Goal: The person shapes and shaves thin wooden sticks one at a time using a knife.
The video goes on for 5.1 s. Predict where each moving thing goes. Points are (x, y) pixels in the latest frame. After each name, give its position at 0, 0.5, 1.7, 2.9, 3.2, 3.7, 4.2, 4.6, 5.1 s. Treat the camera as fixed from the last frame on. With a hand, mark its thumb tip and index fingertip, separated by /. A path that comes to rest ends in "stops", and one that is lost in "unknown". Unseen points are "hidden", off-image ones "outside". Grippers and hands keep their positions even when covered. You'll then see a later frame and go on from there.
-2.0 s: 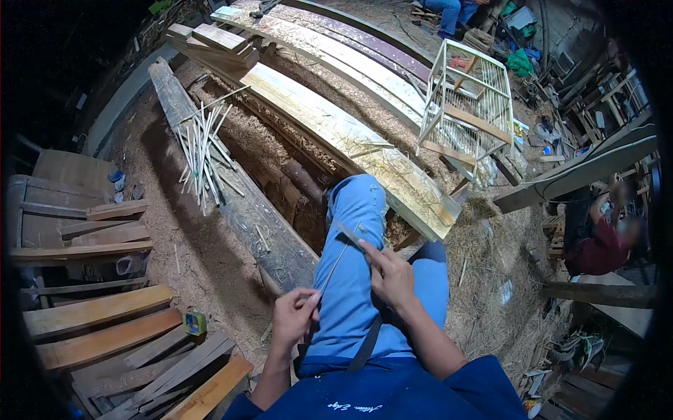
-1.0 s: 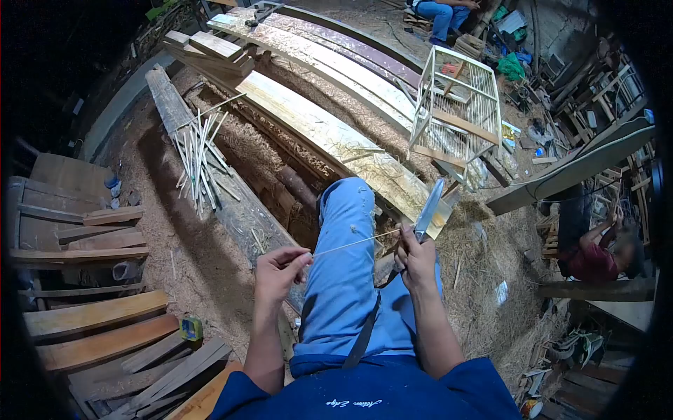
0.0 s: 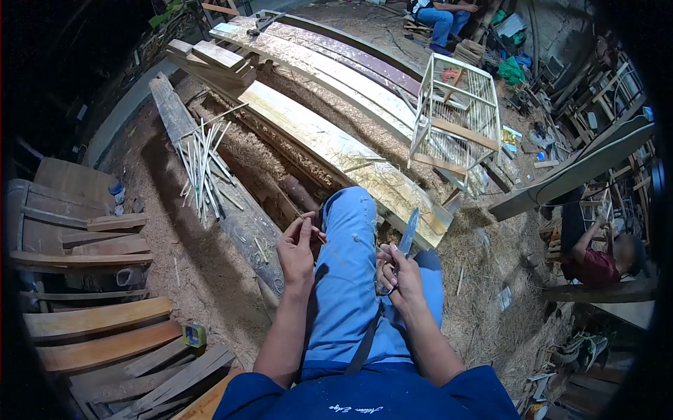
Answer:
steel knife with dark handle: (405, 245) (405, 243) (363, 233) (344, 268) (349, 265) (344, 268) (349, 265) (343, 266) (347, 262)
thin wooden stick: (313, 227) (331, 201) (351, 243) (354, 241) (349, 255) (347, 252) (341, 269) (350, 246) (339, 270)
left hand: (307, 219)/(313, 213) (328, 227)/(330, 225) (334, 268)/(334, 269) (337, 271)/(337, 273) (329, 291)/(330, 291) (328, 288)/(330, 290) (321, 305)/(324, 310) (332, 280)/(336, 288) (319, 306)/(322, 314)
right hand: (394, 247)/(382, 248) (394, 246)/(381, 248) (370, 241)/(364, 228) (352, 283)/(349, 266) (356, 278)/(355, 263) (352, 281)/(349, 265) (357, 277)/(354, 261) (353, 279)/(349, 264) (355, 274)/(353, 260)

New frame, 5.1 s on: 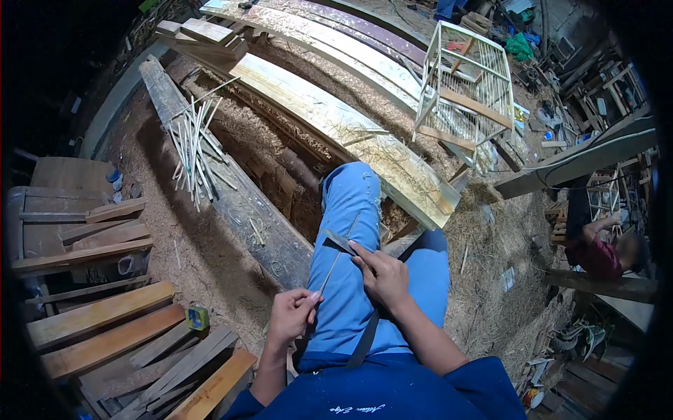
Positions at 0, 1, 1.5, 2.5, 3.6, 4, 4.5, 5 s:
steel knife with dark handle: (347, 247) (361, 239) (346, 254) (351, 240) (339, 252) (351, 234) (351, 236) (360, 220)
thin wooden stick: (339, 254) (343, 246) (350, 222) (345, 234) (339, 240) (340, 248) stops
left hand: (317, 294)/(321, 302) (322, 283)/(328, 291) (333, 262)/(337, 264) (326, 275)/(331, 275) (329, 277)/(331, 271) (326, 286)/(330, 278) stops
right hand: (356, 260)/(353, 244) (368, 252)/(366, 237) (352, 266)/(348, 249) (359, 255)/(356, 237) (351, 264)/(346, 247) (359, 247)/(355, 231) (361, 248)/(358, 233) (370, 233)/(367, 219)

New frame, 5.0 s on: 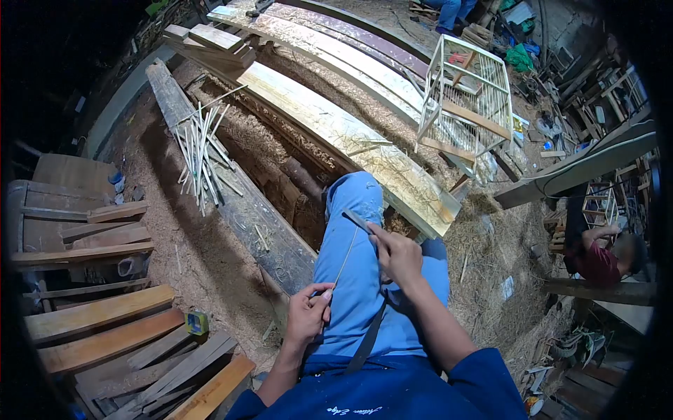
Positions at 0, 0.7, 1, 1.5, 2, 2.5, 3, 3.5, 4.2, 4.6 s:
steel knife with dark handle: (365, 227) (374, 225) (366, 234) (362, 247) (354, 273) (360, 254) (354, 245) (354, 249) stops
thin wooden stick: (346, 257) (346, 256) (347, 252) (351, 248) (352, 246) (353, 244) (359, 224) (358, 227) (351, 237) (357, 236)
left hand: (329, 293)/(334, 287) (330, 291)/(334, 286) (330, 291)/(333, 286) (332, 291)/(335, 285) (333, 289)/(336, 285) (333, 284)/(338, 280) (343, 260)/(345, 259) (339, 265)/(341, 262) (333, 277)/(334, 270) (335, 272)/(339, 267)
right hand: (374, 239)/(371, 227) (383, 236)/(379, 222) (377, 251)/(375, 236) (372, 259)/(374, 254) (360, 284)/(365, 278) (367, 265)/(373, 263) (364, 259)/(361, 245) stops

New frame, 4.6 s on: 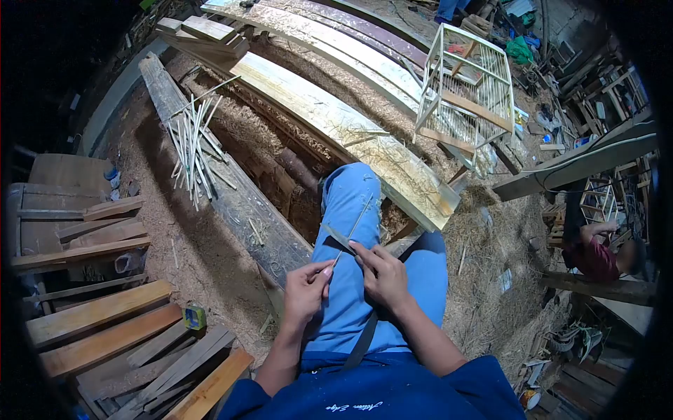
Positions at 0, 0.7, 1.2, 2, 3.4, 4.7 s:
steel knife with dark handle: (348, 247) (347, 241) (342, 250) (379, 233) (345, 246) (345, 239)
thin wooden stick: (353, 230) (339, 252) (353, 228) (329, 272) (355, 213) (353, 207)
left hand: (330, 268)/(335, 262) (315, 289)/(319, 284) (332, 259)/(336, 257) (298, 306)/(303, 302) (333, 248)/(335, 254) (335, 239)/(337, 245)
right hand: (361, 260)/(354, 243) (359, 259)/(355, 241) (356, 266)/(349, 250) (374, 237)/(374, 225) (358, 264)/(350, 246) (357, 255)/(349, 238)

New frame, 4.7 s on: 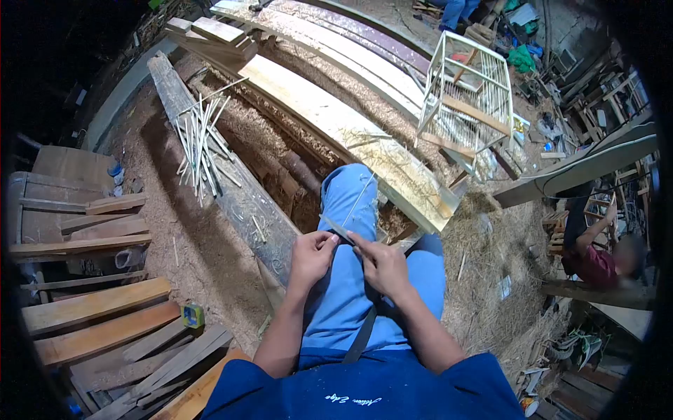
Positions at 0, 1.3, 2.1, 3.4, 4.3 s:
steel knife with dark handle: (346, 235) (356, 224) (342, 241) (351, 238) (340, 249)
thin wooden stick: (354, 205) (359, 211) (352, 212) (354, 221) (354, 217)
left hand: (336, 236)/(338, 242) (343, 250)/(343, 241) (337, 247)/(335, 238) (334, 260)/(338, 253) (334, 253)/(338, 254)
right hand: (358, 252)/(350, 234) (367, 239)/(361, 223) (357, 254)/(350, 238) (360, 252)/(355, 235) (352, 262)/(346, 245)

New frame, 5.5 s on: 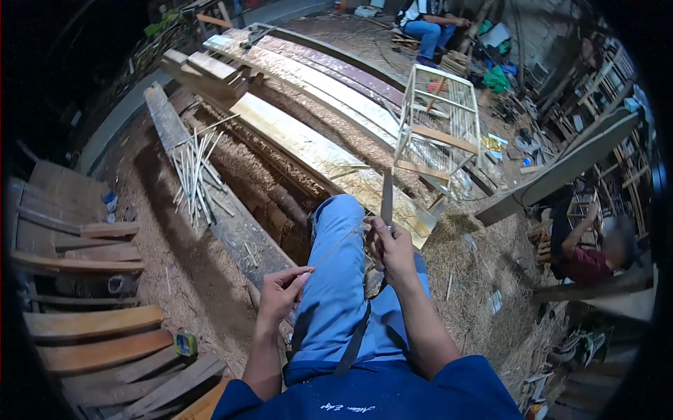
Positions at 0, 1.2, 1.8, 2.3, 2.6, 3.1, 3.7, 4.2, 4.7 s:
steel knife with dark handle: (386, 214) (349, 245) (335, 261) (340, 251) (341, 258) (369, 223) (346, 268) (339, 270) (352, 254)
thin wooden stick: (339, 244) (338, 255) (341, 243) (331, 261) (331, 261) (330, 262) (347, 240) (346, 242) (328, 276)
left hand: (307, 275)/(312, 269) (322, 292)/(321, 292) (324, 288)/(325, 278) (318, 300)/(318, 293) (317, 300)/(318, 291) (311, 296)/(312, 288) (329, 274)/(327, 272) (325, 282)/(326, 282) (312, 308)/(313, 306)
right hand: (380, 217)/(366, 222) (356, 259)/(352, 243) (345, 275)/(338, 258) (351, 264)/(347, 248) (351, 273)/(346, 256) (372, 232)/(372, 218) (355, 281)/(355, 273) (349, 280)/(353, 276) (360, 264)/(364, 262)

